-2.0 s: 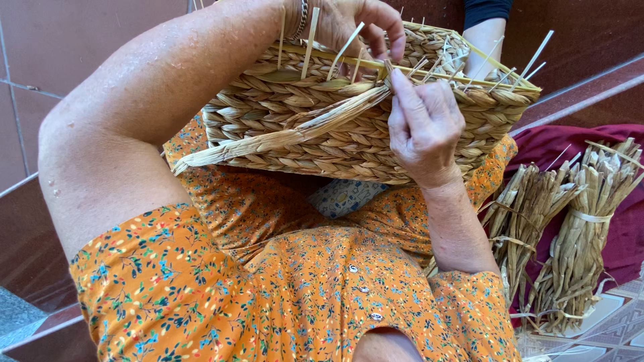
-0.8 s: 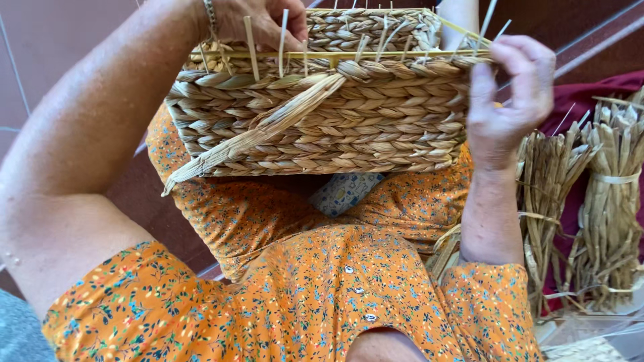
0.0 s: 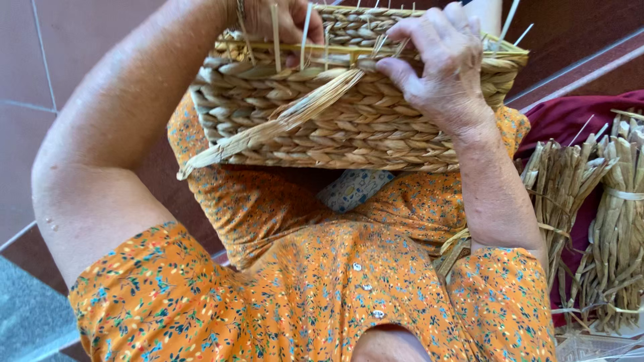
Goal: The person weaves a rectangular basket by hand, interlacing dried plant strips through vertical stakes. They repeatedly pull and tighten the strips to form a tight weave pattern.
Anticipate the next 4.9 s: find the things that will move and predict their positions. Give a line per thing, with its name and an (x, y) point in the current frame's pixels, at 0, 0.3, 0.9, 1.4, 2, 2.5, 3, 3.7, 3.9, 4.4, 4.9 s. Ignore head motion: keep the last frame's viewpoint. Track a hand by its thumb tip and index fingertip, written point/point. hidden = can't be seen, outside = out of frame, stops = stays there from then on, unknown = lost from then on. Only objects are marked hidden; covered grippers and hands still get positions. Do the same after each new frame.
bunch of dried weaving strips: (272, 126) (272, 126) (272, 126) (344, 77) (282, 101) (270, 101) (266, 87) (249, 41) (234, 39) (208, 59) (218, 90)
left hand: (314, 53)/(312, 57) (314, 52)/(309, 55) (304, 26)/(298, 32) (309, 77)/(307, 74) (290, 147)/(281, 147) (171, 66)/(172, 65) (302, 102)/(297, 89) (346, 49)/(351, 35) (348, 45)/(353, 39) (339, 90)/(343, 82) (294, 65)/(291, 58)
right hand: (389, 68)/(399, 41) (392, 66)/(400, 38) (393, 63)/(397, 34) (384, 52)/(408, 24) (384, 47)/(404, 17) (360, 51)/(357, 45) (363, 85)/(355, 54) (362, 53)/(365, 45) (364, 55)/(367, 44) (341, 58)/(344, 51) (349, 53)/(351, 54)

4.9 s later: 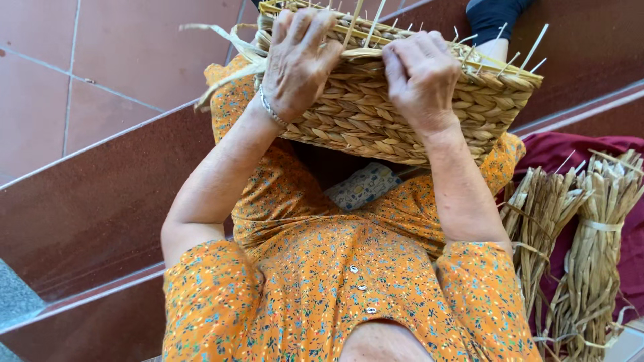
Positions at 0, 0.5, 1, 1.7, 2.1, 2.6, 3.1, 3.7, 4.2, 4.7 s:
rectangular woven basket: (392, 90) (389, 94) (392, 99) (391, 98) (389, 95) (379, 99) (369, 103) (367, 98) (350, 90) (324, 86)
bunch of dried weaving strips: (277, 60) (293, 68) (289, 55) (291, 20) (294, 69) (284, 71) (277, 57) (277, 81) (264, 83) (195, 81)
left hand: (336, 52)/(336, 45) (290, 52)/(294, 32) (323, 63)/(318, 56) (369, 54)/(370, 47) (333, 53)/(334, 23) (318, 67)/(311, 60) (296, 59)/(277, 61) (294, 83)/(274, 86) (283, 97)/(275, 85) (170, 106)/(150, 92)
right hand: (388, 49)/(390, 50) (395, 45)/(407, 38) (379, 72)/(380, 61) (388, 53)/(388, 50) (377, 63)/(381, 63) (435, 65)/(446, 54) (504, 119)/(516, 106) (523, 118)/(533, 116) (524, 214)/(525, 213) (523, 204)/(528, 202)

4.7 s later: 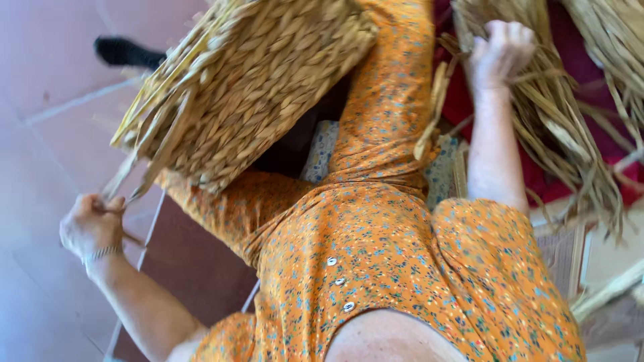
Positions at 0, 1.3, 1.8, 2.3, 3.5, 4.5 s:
rectangular woven basket: (247, 85) (299, 49) (298, 44) (302, 44) (299, 42) (307, 33)
bunch of dried weaving strips: (136, 171) (167, 123) (168, 126) (169, 128) (160, 107) (179, 113)
single long dried plant strip: (493, 60) (88, 230) (100, 173) (109, 165) (120, 177) (168, 197)
left hand: (121, 205)/(100, 206) outside (136, 120)/(120, 120) (181, 90)/(164, 80) (168, 119)/(147, 102) (132, 128)/(121, 125)
right hand: (485, 39)/(488, 32) (506, 103)/(523, 72) (192, 64)/(175, 53) (194, 82)/(182, 83) (181, 74)/(168, 75) (158, 77)/(168, 73)

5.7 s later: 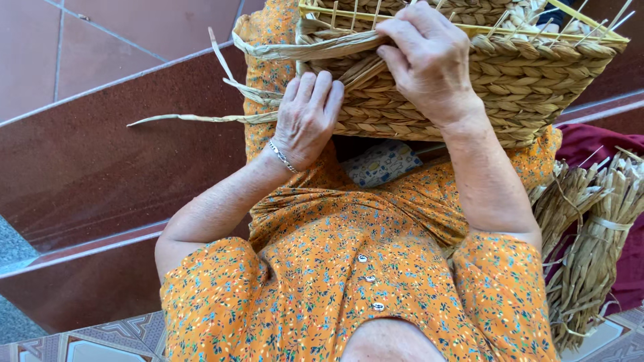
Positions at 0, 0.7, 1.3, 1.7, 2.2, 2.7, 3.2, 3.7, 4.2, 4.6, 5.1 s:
rectangular woven basket: (448, 72) (448, 73) (448, 74) (452, 76) (446, 72) (447, 73) (445, 71) (446, 72) (450, 72) (443, 73) (431, 68)
bunch of dried weaving strips: (317, 50) (315, 51) (317, 48) (310, 59) (324, 14) (302, 37) (317, 53) (299, 66) (292, 47) (273, 44) (296, 50)
single long dried plant strip: (257, 118) (255, 107) (256, 106) (254, 92) hidden hidden hidden hidden hidden hidden hidden
left hand: (333, 106)/(336, 80) (341, 102)/(342, 88) (339, 83)/(337, 82) (336, 68)/(339, 49) (358, 50)/(367, 24) (372, 79)/(370, 73) (336, 29)/(341, 9) (300, 71)/(296, 66) (340, 106)/(332, 67) (323, 57)/(330, 32) (353, 16)/(349, 7)
right hand: (386, 47)/(384, 34) (387, 47)/(385, 37) (388, 39)/(389, 37) (395, 43)/(388, 33) (396, 45)/(395, 36) (382, 36)/(384, 29) (377, 28)/(383, 35) (376, 18)/(389, 30) (373, 11)/(363, 4) (357, 41)/(361, 33) (374, 33)/(366, 22)

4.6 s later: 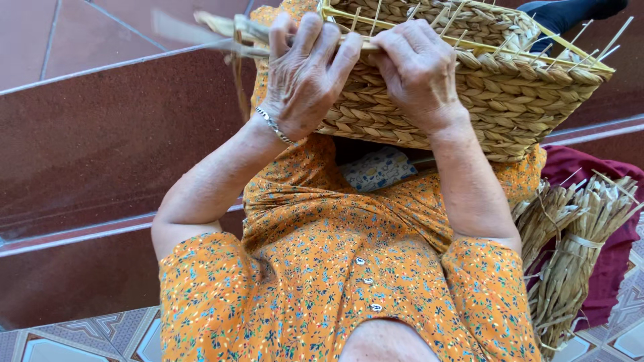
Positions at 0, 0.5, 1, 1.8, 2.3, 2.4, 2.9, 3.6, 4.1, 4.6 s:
rectangular woven basket: (453, 82) (439, 78) (440, 75) (445, 76) (442, 71) (433, 73) (429, 74) (411, 71) stops
bunch of dried weaving strips: (292, 42) (311, 51) (306, 61) (300, 39) (295, 11) (283, 13) (291, 25) (292, 54) (277, 61) (261, 46)
left hand: (340, 59)/(350, 35) (367, 23)/(365, 15) (327, 50)/(326, 7) (323, 89)/(310, 66) (333, 72)/(342, 51) (340, 50)/(342, 26) (341, 61)/(340, 54) (294, 45)/(286, 42) (298, 95)/(284, 64) (232, 34)/(226, 29)
right hand: (372, 47)/(377, 39) (389, 41)/(384, 29) (375, 50)/(368, 35) (365, 16)/(356, 10) (361, 36)/(361, 29) (367, 41)/(362, 28) (355, 26)/(358, 20) (337, 17)/(341, 22) (335, 38)/(313, 22) (330, 61)/(328, 56)

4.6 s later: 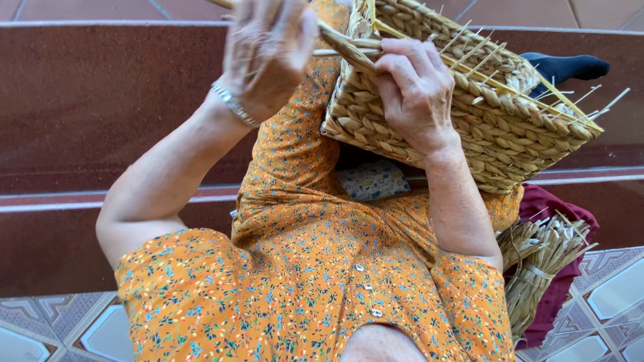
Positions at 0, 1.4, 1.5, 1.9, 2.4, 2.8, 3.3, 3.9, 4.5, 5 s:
rectangular woven basket: (453, 101) (454, 100) (454, 100) (450, 99) (449, 97) (444, 96) (464, 107) (474, 122) (458, 102) (450, 100)
bunch of dried weaving strips: (327, 40) (366, 61) (366, 64) (360, 66) (358, 56) (338, 41) (347, 45) (337, 39) (330, 66) (327, 39)
left hand: (308, 21)/(306, 14) (379, 31)/(384, 39) (378, 34)/(381, 46) (373, 32)/(366, 49) (367, 11)/(366, 17) outside/(308, 7) (353, 3)/(349, 2) outside (351, 44)/(341, 40) (342, 60)/(334, 41)
right hand: (379, 72)/(383, 67) (375, 91)/(385, 83) (375, 91)/(385, 81) (375, 75)/(384, 59) (383, 65)/(405, 61) (378, 64)/(397, 55) (519, 125)/(527, 130) (483, 124)/(493, 119) (384, 29)/(385, 17) (389, 33)/(385, 16)

